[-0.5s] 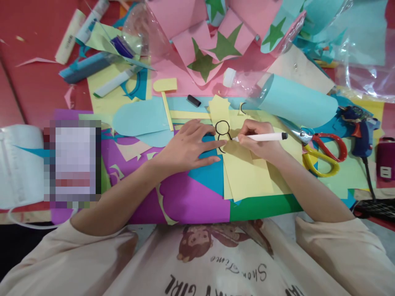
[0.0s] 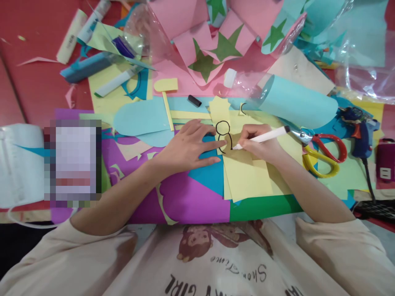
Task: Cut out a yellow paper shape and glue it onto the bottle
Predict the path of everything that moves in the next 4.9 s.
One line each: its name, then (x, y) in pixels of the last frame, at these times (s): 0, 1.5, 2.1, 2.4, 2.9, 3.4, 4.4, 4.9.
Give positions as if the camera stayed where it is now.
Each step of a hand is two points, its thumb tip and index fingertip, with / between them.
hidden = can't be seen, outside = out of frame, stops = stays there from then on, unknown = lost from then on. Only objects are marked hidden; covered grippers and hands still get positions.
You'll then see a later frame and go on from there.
white marker with black tip: (262, 138) (266, 133) (272, 124) (271, 127) (255, 140) (254, 140) (256, 135) (259, 132)
yellow paper strip with bow drawing: (224, 131) (224, 131) (231, 146) (233, 156) (235, 159) stops
plain yellow paper sheet: (248, 171) (248, 171) (250, 192) stops
left hand: (219, 160)/(225, 144) (219, 159)/(226, 144) (218, 158)/(226, 141) (220, 176)/(235, 157) (220, 180)/(236, 160) unknown
right hand: (241, 142)/(247, 147) (243, 133)/(252, 142) (249, 119)/(254, 129) (247, 123)/(251, 133) (233, 140)/(248, 147) (233, 141)/(245, 148) (234, 131)/(245, 141) (239, 126)/(249, 139)

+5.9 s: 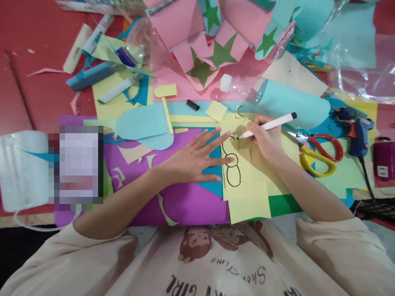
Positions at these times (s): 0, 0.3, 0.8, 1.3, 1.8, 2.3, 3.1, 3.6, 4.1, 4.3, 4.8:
white marker with black tip: (267, 127) (262, 131) (256, 137) (259, 133) (259, 132) (258, 133) (262, 130) (259, 123) (250, 127) (249, 129) (243, 135)
black marker cap: (193, 105) (193, 105) (193, 105) (193, 105) (193, 105) (193, 105) (193, 105) (198, 116) (210, 132) (211, 134) (208, 137)
left hand: (220, 179)/(236, 160) (220, 177)/(231, 158) (220, 177)/(231, 157) (220, 176)/(231, 159) (220, 176)/(232, 159) (220, 176)/(231, 158) (220, 165)/(228, 151) (196, 125)/(202, 114) (207, 135)/(206, 132) (209, 139)/(207, 135) (207, 138)/(207, 135)
right hand: (246, 125)/(258, 135) (241, 131)/(252, 139) (237, 138)/(251, 144) (240, 130)/(253, 140) (239, 128)/(250, 139) (239, 127)/(250, 138) (242, 119)/(241, 123) (253, 113)/(240, 120) (245, 118)/(242, 126) (244, 122)/(241, 129) (242, 126)/(228, 133)

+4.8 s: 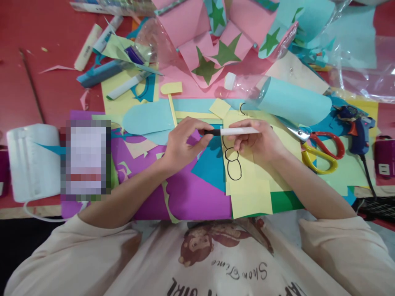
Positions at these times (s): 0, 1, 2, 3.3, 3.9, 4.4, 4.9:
white marker with black tip: (246, 131) (204, 111) (172, 87) stops
black marker cap: (212, 132) (168, 115) (178, 109) stops
yellow paper strip with bow drawing: (232, 154) (232, 154) (233, 142) (206, 137) (196, 134) (191, 138) (191, 141)
scissors with red and yellow handles: (310, 140) (310, 140) (310, 140) (310, 140) (308, 139) (328, 158) hidden
left hand: (211, 133)/(211, 130) (184, 108)/(184, 117) (223, 158)/(236, 147) (234, 143)/(225, 158) (223, 135)/(218, 150) (217, 132)/(218, 151) (217, 135)/(221, 157)
right hand: (246, 121)/(232, 128) (243, 119)/(242, 126) (247, 117)/(251, 122) (240, 144)/(236, 142) (308, 154)/(307, 129) (319, 164)/(320, 152) unknown

